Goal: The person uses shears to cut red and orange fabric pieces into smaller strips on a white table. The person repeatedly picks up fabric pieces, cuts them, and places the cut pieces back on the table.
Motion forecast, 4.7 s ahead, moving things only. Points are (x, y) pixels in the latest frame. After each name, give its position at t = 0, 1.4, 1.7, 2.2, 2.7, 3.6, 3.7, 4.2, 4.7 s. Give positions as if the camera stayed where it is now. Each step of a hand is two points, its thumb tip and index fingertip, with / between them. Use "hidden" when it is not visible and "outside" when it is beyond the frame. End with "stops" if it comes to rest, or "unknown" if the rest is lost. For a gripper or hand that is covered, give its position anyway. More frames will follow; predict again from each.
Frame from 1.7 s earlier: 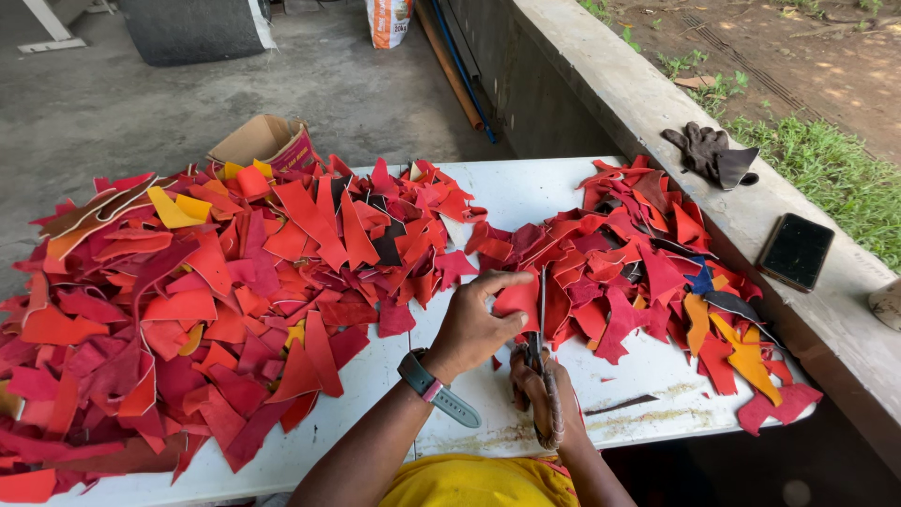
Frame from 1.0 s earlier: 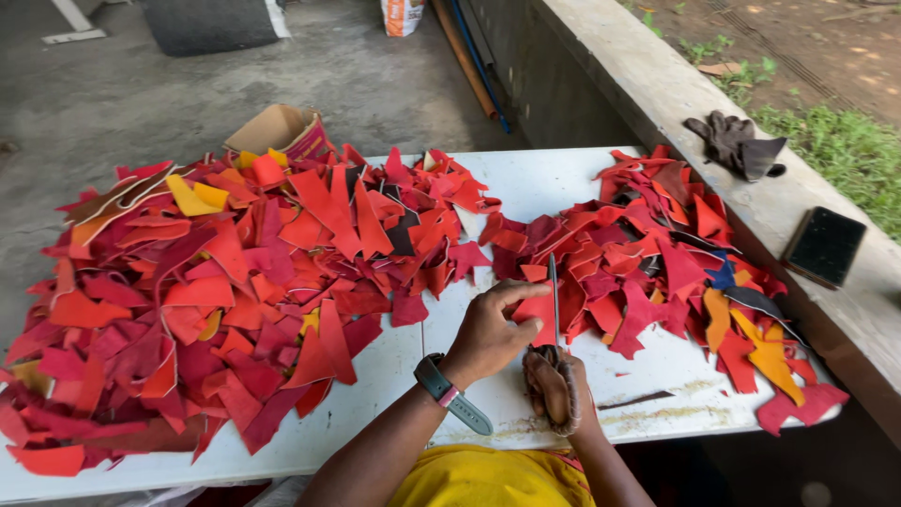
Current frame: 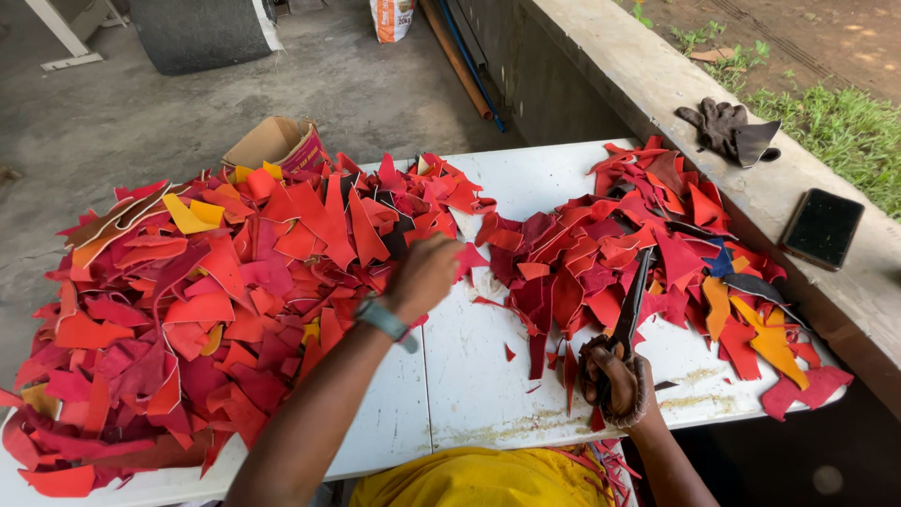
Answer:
large shears with wrapped handles: (621, 338) (628, 346) (664, 339) (678, 335) (674, 340) (664, 340) (667, 342) (668, 355) (547, 350)
angular orange-red fabric piece: hidden (493, 237) (493, 237) (493, 237) (500, 233) (531, 345) (534, 342) (547, 324) (521, 251)
left hand: (448, 260)/(457, 247) (556, 331)/(520, 261) (600, 317)/(560, 259) (573, 318)/(566, 265) (513, 254)/(509, 258) (531, 366)/(517, 339) (531, 355)/(519, 335) (538, 344)/(529, 307) (519, 273)/(517, 237)
right hand: (599, 349)/(597, 366) (606, 349)/(599, 367) (637, 344)/(623, 357) (655, 336)/(639, 344) (649, 340)/(638, 352) (642, 340)/(627, 353) (642, 338)/(627, 353) (630, 351)/(626, 365) (531, 377)/(527, 374)

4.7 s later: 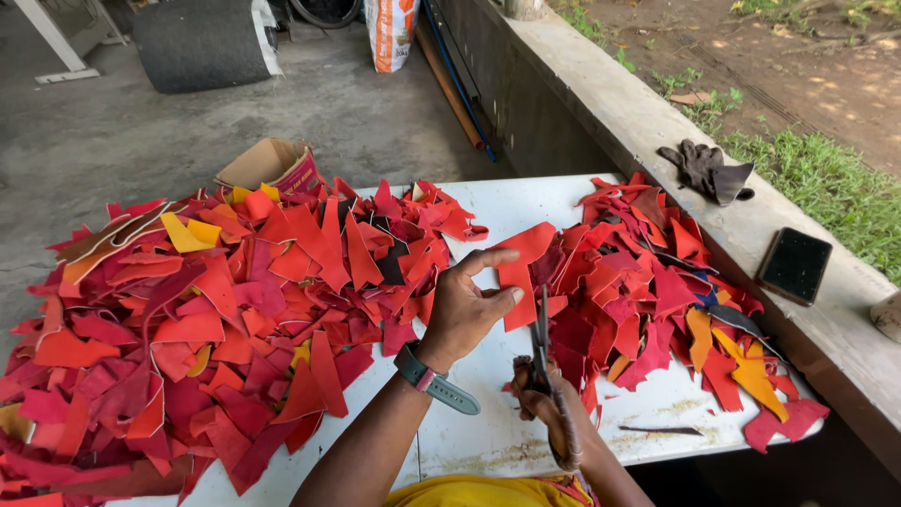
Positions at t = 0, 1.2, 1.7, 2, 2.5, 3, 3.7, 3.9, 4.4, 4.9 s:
large shears with wrapped handles: (542, 369) (537, 372) (547, 374) (544, 375) (573, 356) (666, 351) (654, 341) (645, 343) (581, 361) (666, 341)
angular orange-red fabric piece: (520, 270) (528, 302) (538, 326) (530, 326) (381, 237) (393, 218) stops
small triangular orange-red scrap: hidden hidden hidden hidden (522, 328) (522, 328) (533, 322) (539, 332) (525, 316) (545, 378)
left hand: (518, 291)/(517, 256) (532, 323)/(535, 282) (539, 346)/(545, 299) (530, 341)/(537, 296) (410, 240)/(398, 228) outside (543, 333)/(531, 317) (539, 318)/(538, 313) (522, 303)/(518, 297) (553, 365)/(552, 360)
right hand: (526, 396)/(521, 392) (516, 382)/(517, 395) (523, 381)/(522, 390) (522, 376)/(520, 395) (551, 358)/(550, 380) (640, 350)/(636, 363) (628, 343)/(623, 362) (621, 342)/(617, 362) (562, 367)/(562, 384) (646, 344)/(641, 364)

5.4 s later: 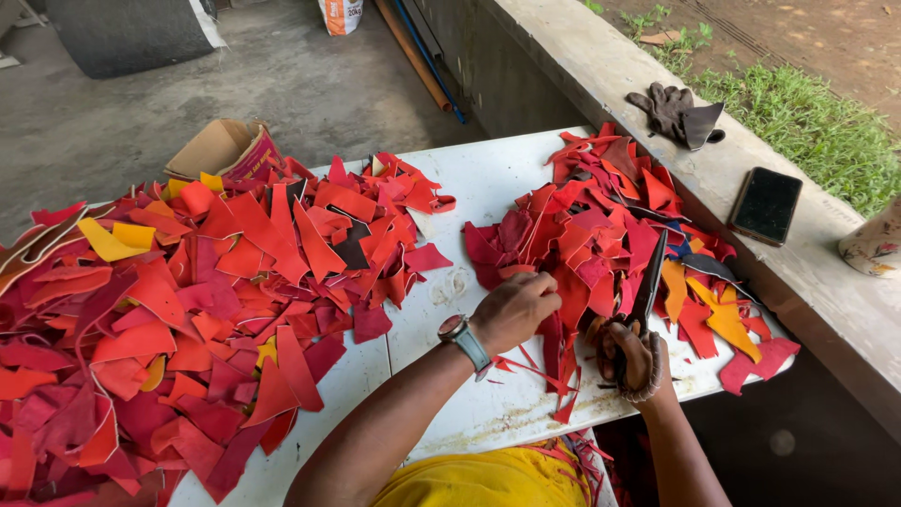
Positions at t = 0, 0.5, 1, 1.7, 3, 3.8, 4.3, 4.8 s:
large shears with wrapped handles: (636, 324) (638, 328) (578, 344) (494, 359) (499, 354) (567, 329) (616, 304) (616, 307)
crimson fabric piece: (550, 324) (462, 374) (476, 286) (449, 269) (471, 303) (329, 201) (293, 217) (293, 217)
left hand: (541, 305)/(557, 304) (453, 357)/(449, 336) (475, 310)/(464, 276) (458, 283)/(452, 253) (481, 315)/(478, 276) (332, 223)/(334, 186) (441, 257)/(442, 244) (473, 240)/(478, 235)
right hand: (618, 324)/(612, 339) (614, 326)/(608, 339) (558, 350)/(556, 370) (479, 375)/(470, 369) (479, 360)/(478, 367) (539, 336)/(541, 360) (597, 306)/(593, 324) (588, 304)/(586, 327)

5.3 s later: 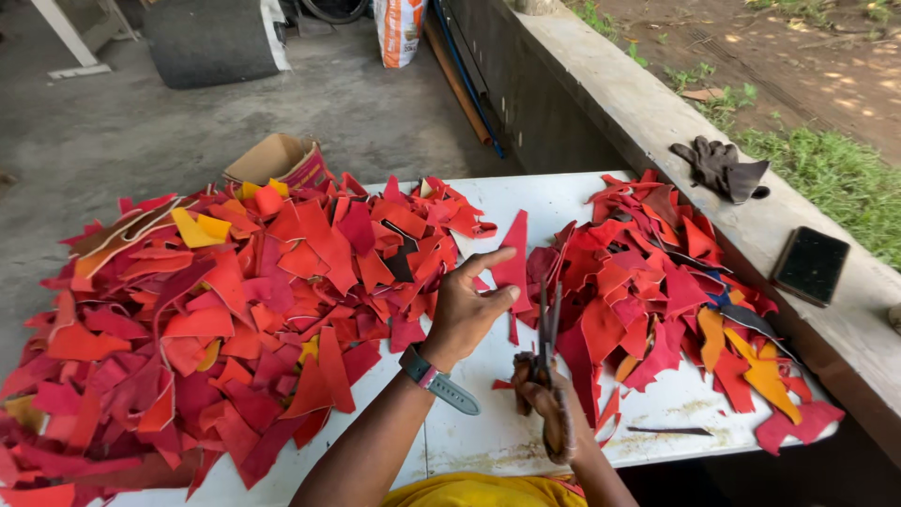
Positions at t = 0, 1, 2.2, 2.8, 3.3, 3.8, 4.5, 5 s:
large shears with wrapped handles: (545, 369) (533, 369) (538, 373) (550, 361) (629, 344) (650, 343) (644, 342) (657, 346)
tapered pink-red fabric piece: (512, 263) (518, 270) (523, 320) (505, 306) (345, 179) (364, 217) stops
wrinkled dark red fabric piece: hidden hidden hidden hidden (529, 277) (530, 274) (543, 367) (533, 403)
left hand: (513, 289)/(512, 253) (525, 297)/(519, 262) (528, 333)/(527, 287) (494, 305)/(498, 266) (371, 213)/(363, 174) (514, 297)/(503, 280) (528, 343)/(523, 323) (546, 286)/(535, 261)
right hand: (525, 385)/(517, 375) (515, 374)/(519, 392) (514, 378)/(512, 388) (529, 361)/(529, 379) (607, 344)/(601, 361) (625, 341)/(618, 358) (621, 339)/(613, 361) (633, 342)/(625, 363)

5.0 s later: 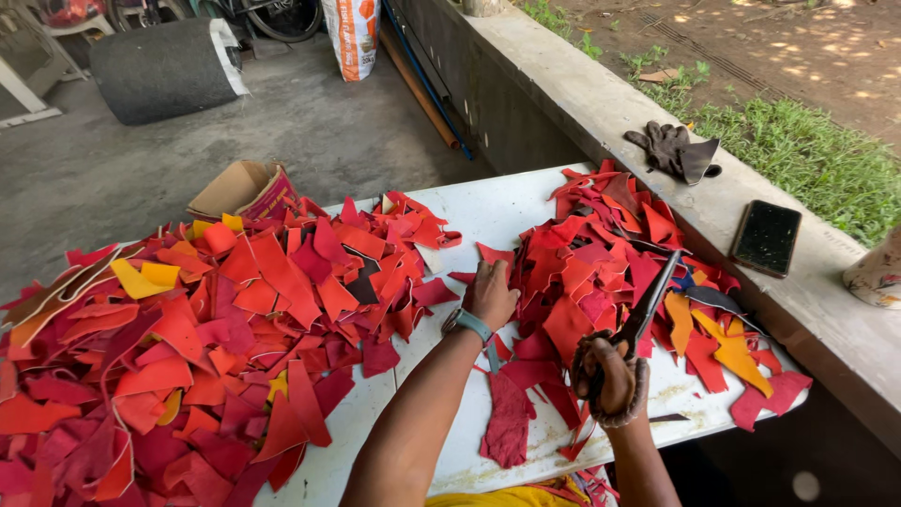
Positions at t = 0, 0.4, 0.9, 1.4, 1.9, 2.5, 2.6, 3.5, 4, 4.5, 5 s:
large shears with wrapped handles: (625, 344) (611, 342) (561, 351) (501, 384) (505, 383) (508, 378) (508, 379) (505, 384) (509, 380) (517, 376) (522, 380)
pointed orange-red fabric piece: (496, 259) (499, 253) (462, 281) (449, 268) (463, 272) (472, 291) (473, 291) (475, 317) (481, 336) (491, 344) (498, 349)
left hand: (517, 291)/(504, 267) (499, 294)/(502, 264) (469, 320)/(470, 298) (467, 314)/(461, 272) (480, 320)/(475, 278) (490, 345)/(486, 302) (489, 341)/(484, 300) (474, 332)/(474, 293) (480, 348)/(477, 300) (491, 362)/(491, 307) (496, 365)/(497, 311)
right hand: (601, 341)/(596, 364) (586, 344)/(581, 366) (535, 353)/(537, 373) (488, 404)/(479, 398) (485, 394)/(487, 404) (488, 393)/(486, 401) (486, 392)/(485, 402) (483, 397)/(481, 405) (485, 396)/(486, 403) (486, 389)/(491, 398) (492, 391)/(495, 401)

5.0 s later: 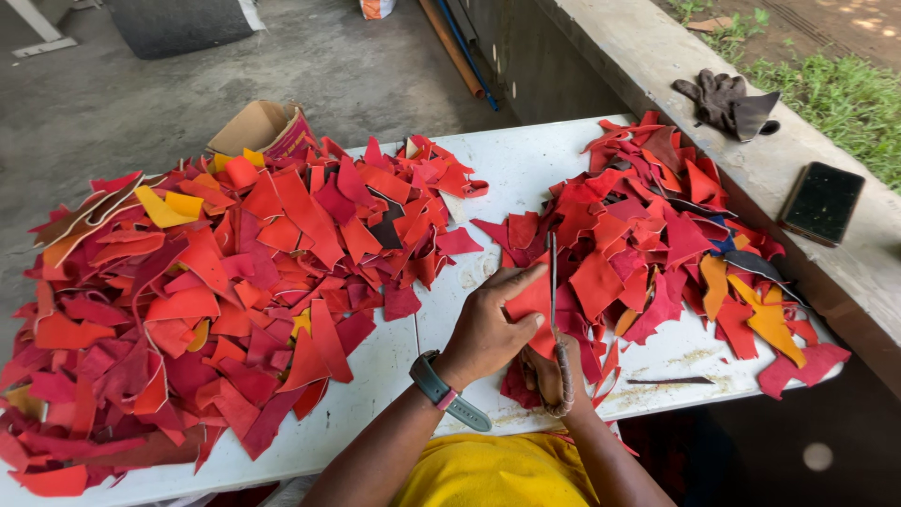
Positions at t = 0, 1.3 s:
large shears with wrapped handles: (555, 335) (654, 305)
pointed orange-red fabric piece: (534, 303) (338, 190)
left hand: (537, 317)/(542, 262) (535, 244)/(527, 218)
right hand: (523, 344)/(526, 354) (625, 300)/(621, 325)

